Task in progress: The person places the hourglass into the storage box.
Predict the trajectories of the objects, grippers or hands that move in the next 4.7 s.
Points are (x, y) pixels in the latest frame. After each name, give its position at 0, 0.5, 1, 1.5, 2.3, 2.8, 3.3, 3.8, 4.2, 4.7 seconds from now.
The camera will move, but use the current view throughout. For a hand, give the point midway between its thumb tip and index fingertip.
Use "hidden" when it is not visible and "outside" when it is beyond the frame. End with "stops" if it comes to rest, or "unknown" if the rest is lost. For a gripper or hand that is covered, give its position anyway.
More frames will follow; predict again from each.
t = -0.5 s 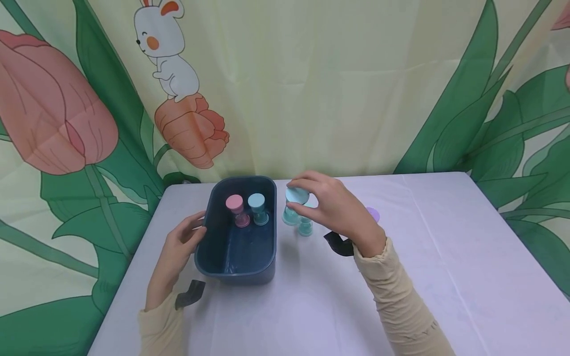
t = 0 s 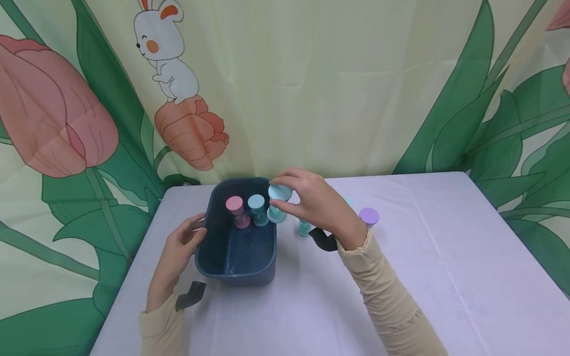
teal hourglass: (278, 204) (267, 204) (261, 207) (256, 209) (250, 213) (244, 216) (238, 222) (236, 228) stops
right hand: (274, 197) (262, 196) (254, 200) (247, 202) (240, 207) (232, 209) (226, 218) (224, 225) (226, 228) (224, 223)

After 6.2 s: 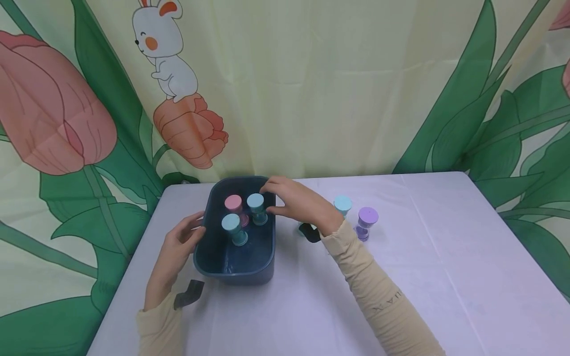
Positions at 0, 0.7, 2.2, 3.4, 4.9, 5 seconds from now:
teal hourglass: (305, 216) (305, 216) (304, 218) (290, 196) (264, 199) (263, 203)
right hand: (267, 204) (288, 206) (300, 212) (287, 191) (258, 192) (258, 195)

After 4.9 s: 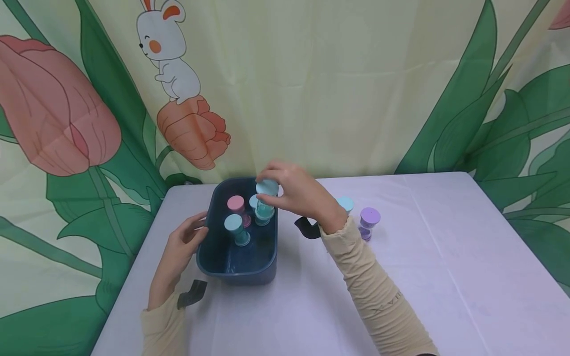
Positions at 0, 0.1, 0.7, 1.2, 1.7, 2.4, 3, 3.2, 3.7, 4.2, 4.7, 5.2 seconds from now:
teal hourglass: (265, 199) (265, 202) (262, 217) (262, 224) (260, 227) (258, 230) stops
right hand: (260, 192) (259, 195) (257, 211) (255, 220) (252, 226) (251, 230) (257, 223) (262, 222) (278, 217) (296, 212) (314, 211) (328, 210)

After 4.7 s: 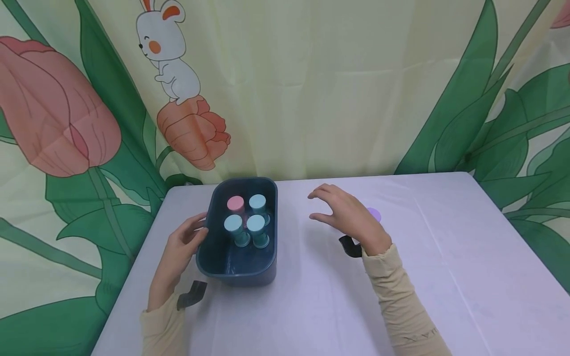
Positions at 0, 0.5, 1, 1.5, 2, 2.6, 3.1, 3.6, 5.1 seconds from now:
teal hourglass: (343, 210) (343, 210) (343, 210) (342, 213) (342, 211) (337, 205) (328, 201) (319, 200) (285, 200)
right hand: (314, 210) (329, 209) (337, 208) (341, 209) (342, 207) (337, 201) (328, 198) (318, 196) (282, 194)

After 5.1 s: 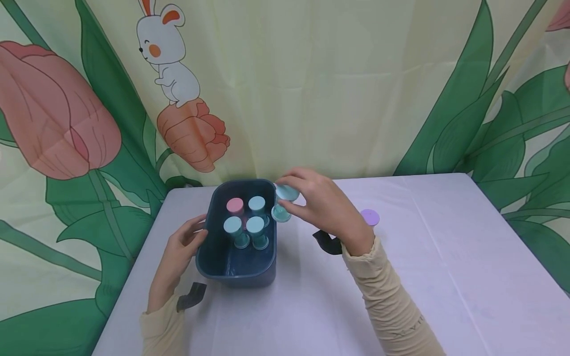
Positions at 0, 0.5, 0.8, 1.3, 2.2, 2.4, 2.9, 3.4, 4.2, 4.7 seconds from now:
teal hourglass: (283, 203) (269, 210) (262, 213) (250, 219) (237, 233) (234, 235) (230, 240) (230, 250) (232, 256) (233, 258)
right hand: (281, 196) (266, 202) (259, 207) (243, 213) (228, 225) (224, 229) (219, 236) (220, 245) (220, 250) (223, 246)

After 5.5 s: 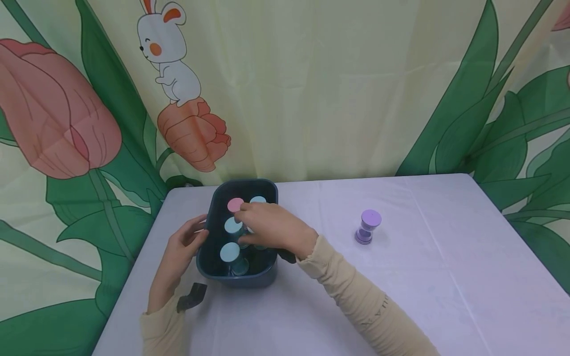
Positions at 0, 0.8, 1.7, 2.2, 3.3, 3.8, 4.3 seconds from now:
right hand: (242, 236) (276, 228) (318, 220) (339, 216) (365, 219) (368, 221) (367, 215)

